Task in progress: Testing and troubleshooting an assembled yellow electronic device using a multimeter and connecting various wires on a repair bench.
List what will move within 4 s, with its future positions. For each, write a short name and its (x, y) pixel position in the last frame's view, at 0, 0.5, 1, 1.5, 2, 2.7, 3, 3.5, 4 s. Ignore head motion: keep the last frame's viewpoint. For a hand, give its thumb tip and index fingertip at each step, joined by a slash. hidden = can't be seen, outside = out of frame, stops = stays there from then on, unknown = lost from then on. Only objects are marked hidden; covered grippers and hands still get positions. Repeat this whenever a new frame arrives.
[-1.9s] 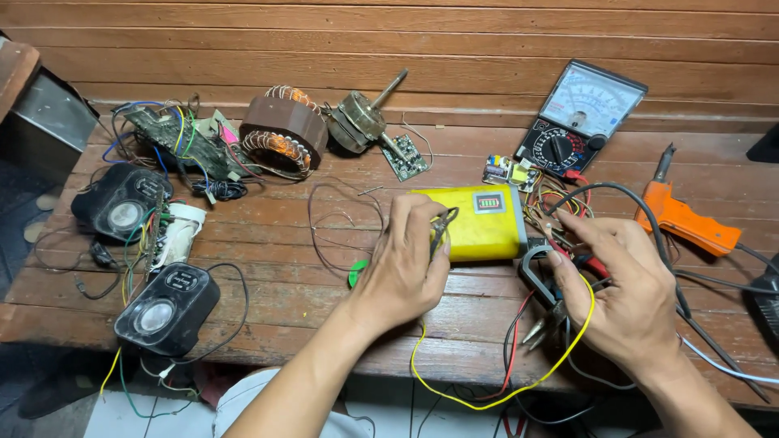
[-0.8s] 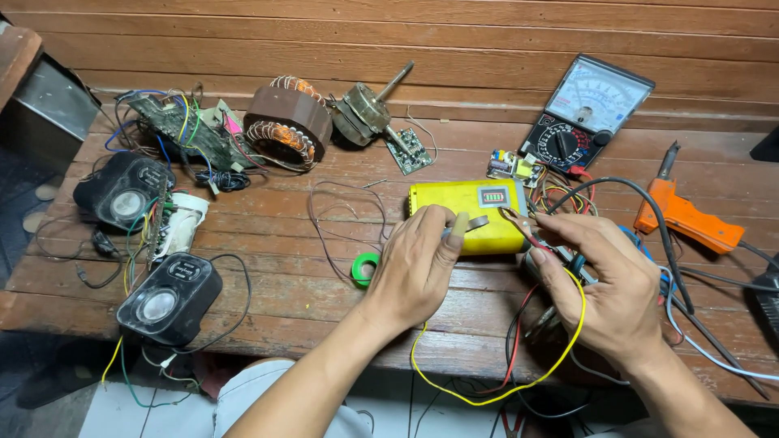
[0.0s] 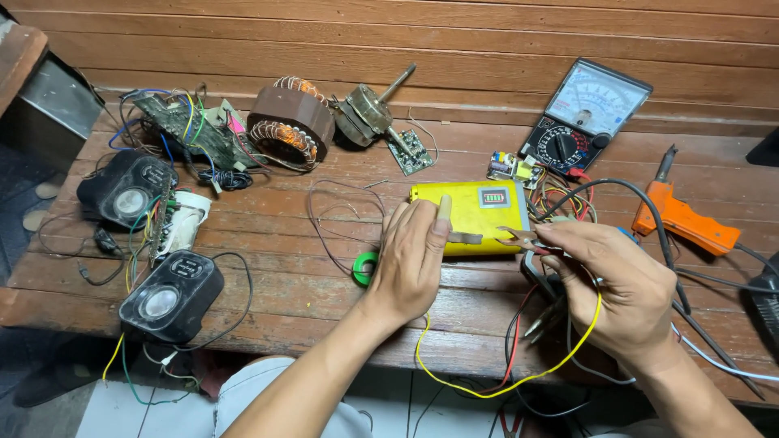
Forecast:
red alligator clip with yellow wire: (527, 241) (522, 245) (521, 244) (528, 240) (499, 242) (345, 178) (287, 196) (266, 227) (266, 227)
black alligator clip with brown wire: (463, 238) (466, 242) (463, 239) (461, 237) (387, 206) (310, 190) (264, 201) (252, 231) (252, 231)
left hand: (441, 220)/(439, 238) (445, 222)/(440, 242) (443, 220)/(438, 240) (441, 220)/(437, 238) (416, 212)/(410, 197) (366, 186)/(349, 183) (307, 204)/(282, 212) (246, 186)/(224, 177) (415, 246)/(409, 211)
right hand: (546, 250)/(543, 233) (541, 254)/(536, 235) (539, 255)/(535, 235) (548, 250)/(542, 229) (511, 265)/(528, 244) (431, 273)/(444, 235) (458, 276)/(470, 239) (491, 276)/(502, 235) (540, 293)/(543, 264)

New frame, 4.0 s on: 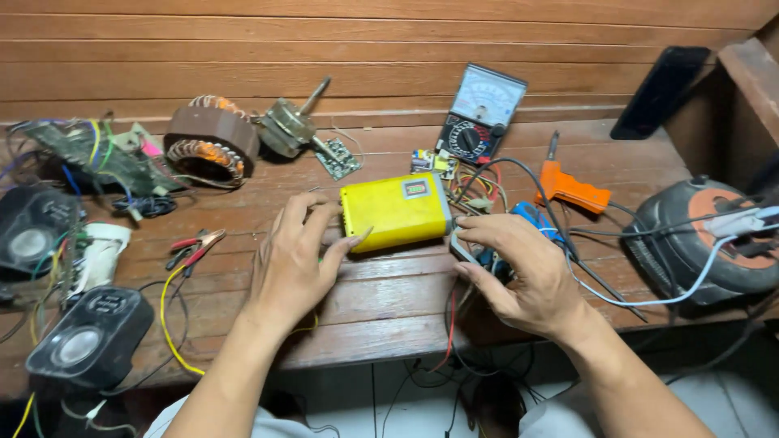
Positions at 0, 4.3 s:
left hand: (351, 242)/(340, 210) (410, 269)/(385, 196)
right hand: (458, 259)/(456, 234) (679, 312)/(681, 302)

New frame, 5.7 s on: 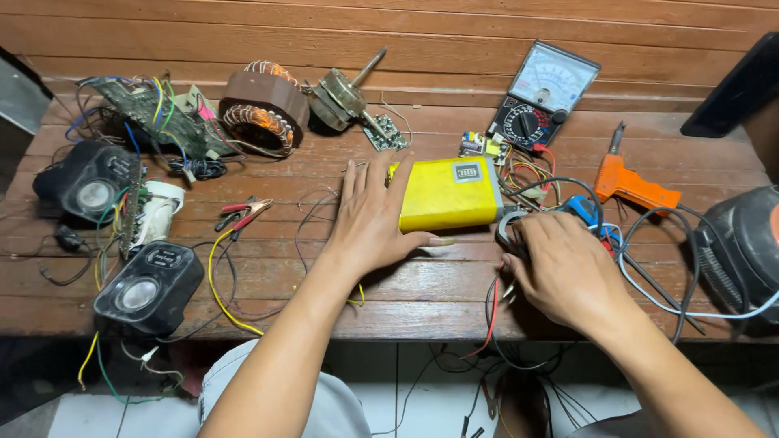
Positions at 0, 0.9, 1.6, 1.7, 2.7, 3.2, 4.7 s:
red alligator clip with yellow wire: (246, 213) (246, 213) (246, 213) (246, 213) (246, 213) (246, 213) (339, 142)
black alligator clip with brown wire: (231, 218) (231, 218) (231, 218) (231, 218) (231, 218) (231, 218) (351, 164)
grey plastic end-cap ring: (512, 229) (503, 231) (498, 207) (502, 203) (437, 210) (440, 200) (493, 207)
left hand: (433, 247)/(411, 156) (397, 250)/(375, 202) (344, 198)/(345, 166) (343, 195)/(344, 165) (406, 210)/(410, 161) (397, 222)/(401, 168) (182, 117)/(268, 86)
right hand: (512, 262)/(519, 234) (498, 254)/(501, 203) (508, 234)/(538, 173) (508, 230)/(536, 164) (410, 214)/(423, 162) (417, 202)/(419, 170) (470, 207)/(456, 166)

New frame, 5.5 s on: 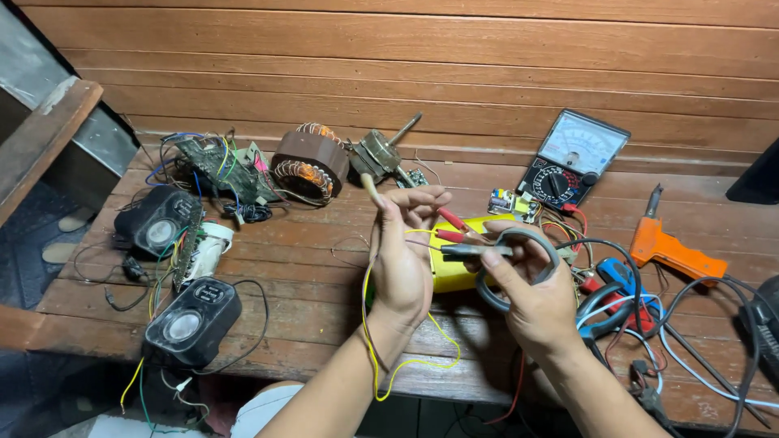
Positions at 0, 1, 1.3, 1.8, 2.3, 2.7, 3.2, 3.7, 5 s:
red alligator clip with yellow wire: (460, 230) (484, 229) (475, 219) (467, 208) (515, 244) (513, 244) (541, 232) (498, 256) hidden
black alligator clip with brown wire: (471, 252) (495, 255) (490, 239) (483, 222) (530, 254) (538, 249) (577, 239) (539, 251) hidden
grey plastic end-cap ring: (517, 269) (542, 256) (541, 255) (539, 234) (490, 242) (489, 254) (510, 243) (475, 278) (425, 224)
left hand: (378, 198)/(424, 200) (475, 229)/(468, 214) (460, 218)/(455, 203) (448, 211)/(443, 195) (481, 240)/(487, 228) (481, 238)/(487, 223) (444, 230)/(454, 193) (495, 297)/(489, 216) (439, 236)/(425, 204)
right hand: (486, 253)/(491, 221) (512, 235)/(521, 207) (583, 234)/(530, 202) (550, 225)/(545, 193) (490, 268)/(505, 211) (528, 232)/(498, 218) (567, 222)/(529, 216) (511, 247)/(495, 241) outside

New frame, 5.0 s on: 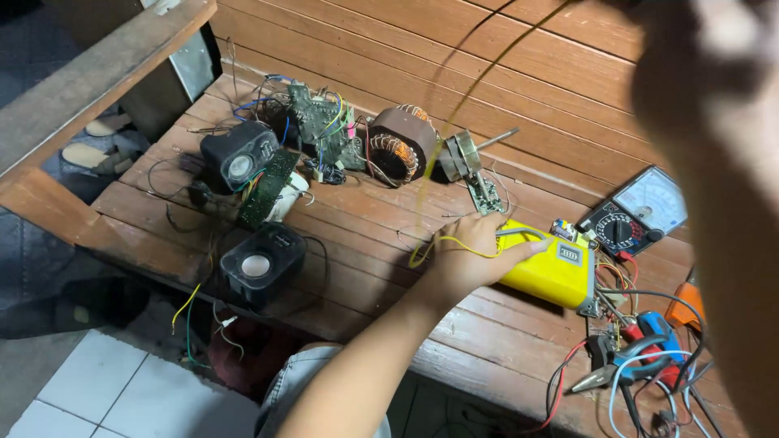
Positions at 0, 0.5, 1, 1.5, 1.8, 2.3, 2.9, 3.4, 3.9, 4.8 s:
yellow battery charger box: (545, 265) (545, 265) (545, 265) (535, 264) (536, 268) (560, 259) (575, 273) (571, 265) (604, 272) (642, 309)
grey plastic end-cap ring: (517, 231) (508, 205) (489, 200) (491, 209) (499, 210) (534, 218) (548, 248) (545, 247) (570, 268) (634, 324)
left hand: (540, 246)/(514, 212) (503, 218)/(490, 228) (477, 192)/(483, 223) (489, 195)/(483, 218) (500, 197)/(493, 223) (536, 207)/(529, 224) (547, 245)/(545, 239) (568, 256)/(542, 219) (592, 315)/(572, 232) (646, 365)/(647, 279)
right hand: outside/(632, 14) (369, 229)/(379, 219) (509, 254)/(520, 182) (513, 287)/(525, 226) (510, 308)/(528, 234) (539, 299)/(573, 225) (538, 310)/(595, 238) (535, 304)/(595, 230) (561, 308)/(639, 253) (624, 337)/(693, 306)

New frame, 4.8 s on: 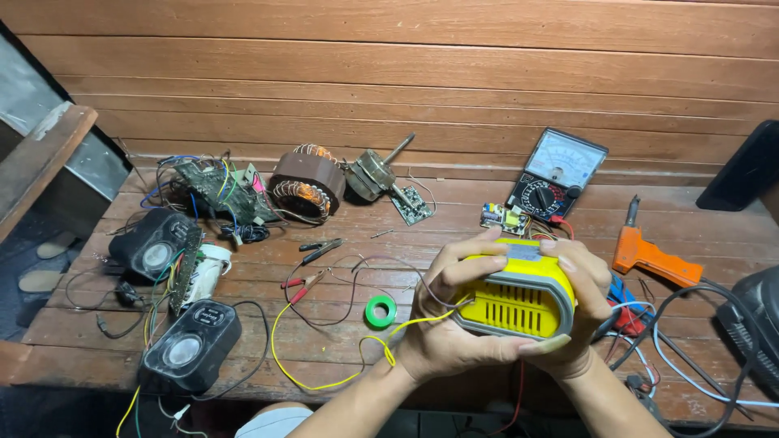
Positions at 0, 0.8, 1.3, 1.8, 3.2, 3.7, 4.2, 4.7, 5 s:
yellow battery charger box: (515, 292) (504, 300) (519, 312) (510, 322) (514, 340) (504, 305) (503, 301) (493, 296) (490, 293)
grey plastic end-cap ring: (511, 309) (502, 304) (516, 318) (507, 325) (531, 383) (503, 306) (503, 300) (492, 282) (490, 268)
left hand: (525, 349)/(498, 265) (518, 346)/(495, 261) (527, 369)/(501, 270) (530, 367)/(484, 280) (496, 357)/(512, 326) (521, 373)/(467, 264) (513, 363)/(460, 251) (499, 288)/(464, 252) (491, 263)/(465, 246)
right hand: (516, 322)/(565, 273) (489, 325)/(539, 260) (506, 358)/(541, 283) (615, 338)/(518, 288) (595, 373)/(547, 330) (526, 348)/(532, 284) (520, 337)/(519, 277) (500, 347)/(517, 270) (477, 329)/(524, 273)

